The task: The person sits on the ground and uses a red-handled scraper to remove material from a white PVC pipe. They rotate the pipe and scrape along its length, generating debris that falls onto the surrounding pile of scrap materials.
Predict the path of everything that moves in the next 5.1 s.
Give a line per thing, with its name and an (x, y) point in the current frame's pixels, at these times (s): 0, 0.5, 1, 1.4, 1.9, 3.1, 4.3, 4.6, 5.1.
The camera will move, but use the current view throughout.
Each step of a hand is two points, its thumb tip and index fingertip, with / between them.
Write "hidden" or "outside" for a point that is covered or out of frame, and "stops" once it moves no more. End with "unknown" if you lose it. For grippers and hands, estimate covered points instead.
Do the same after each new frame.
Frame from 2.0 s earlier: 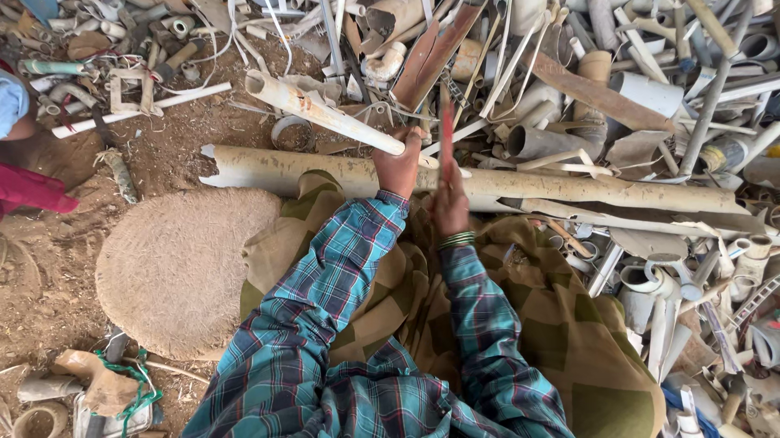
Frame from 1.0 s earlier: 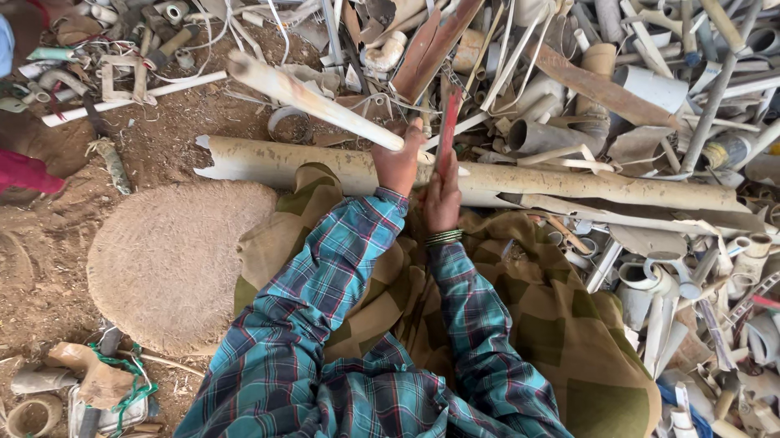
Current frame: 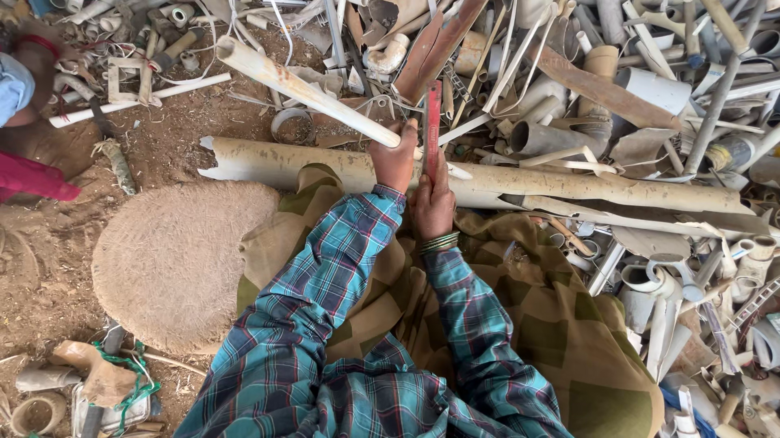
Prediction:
white PVC pipe: (335, 111) (329, 108) (344, 111) (348, 116) (367, 125) (334, 117) (339, 113) (344, 110) (362, 112)
red-handled scraper: (433, 129) (439, 144) (452, 140) (441, 127) (443, 124) (457, 152) (438, 142) (457, 165) (465, 169)
left hand: (410, 124)/(411, 139) (400, 123)/(404, 121) (418, 134)/(423, 120) (418, 136)/(425, 124) (428, 139)/(438, 128) (406, 128)/(410, 126) (410, 127)/(409, 116) (418, 127)/(421, 114) (427, 130)/(429, 112)
right hand: (428, 179)/(443, 151) (431, 185)/(446, 164) (445, 175)/(456, 156) (436, 173)/(448, 151) (439, 174)/(450, 150) (447, 179)/(461, 161) (433, 181)/(445, 158) (452, 187)/(460, 169) (456, 190)/(467, 174)

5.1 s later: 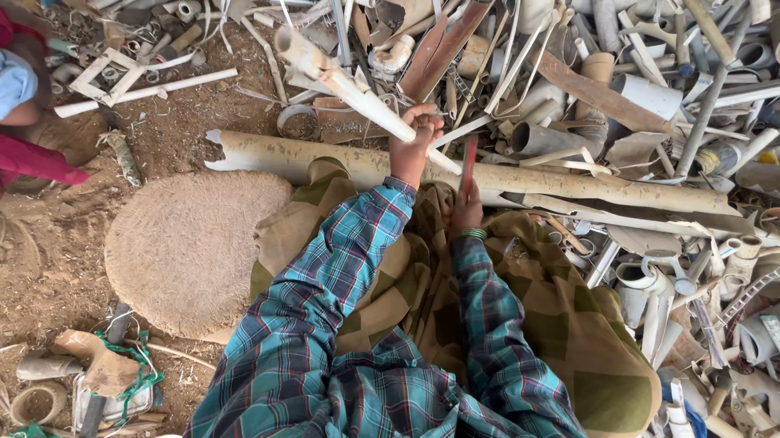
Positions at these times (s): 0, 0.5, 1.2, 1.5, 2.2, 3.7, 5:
white PVC pipe: (369, 107) (344, 105) (359, 133) (379, 140) (374, 141) (397, 142) (399, 142)
red-handled scraper: (468, 167) (460, 160) (486, 158) (488, 156) (462, 141) (479, 139) (470, 130)
left hand: (433, 127)/(435, 109) (414, 119)/(416, 116) (412, 124)/(414, 111) (437, 132)/(442, 130) (426, 135)/(430, 134) (461, 147)/(441, 98) (460, 147)/(442, 101)
right hand: (459, 187)/(470, 172) (453, 186)/(463, 167) (467, 187)/(479, 171) (473, 183)/(488, 166) (455, 180)/(466, 162) (469, 172)/(478, 153) (454, 177)/(471, 154)

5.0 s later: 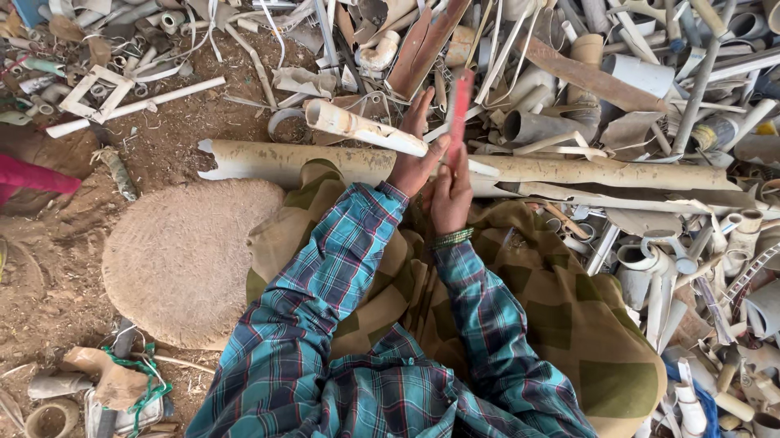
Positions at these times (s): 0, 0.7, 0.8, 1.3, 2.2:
white PVC pipe: (386, 136) (392, 145) (404, 157) (405, 159) (393, 146)
red-handled scraper: (458, 118) (476, 138) (468, 119) (459, 115) (467, 153)
left hand: (448, 137)/(427, 90) (460, 147)/(443, 94) (468, 159)/(450, 97) (466, 171)/(426, 92) (455, 150)/(437, 96)
right hand: (446, 167)/(461, 142) (467, 169)/(476, 148) (465, 167)/(473, 144) (462, 169)/(469, 143) (466, 175)/(471, 159)

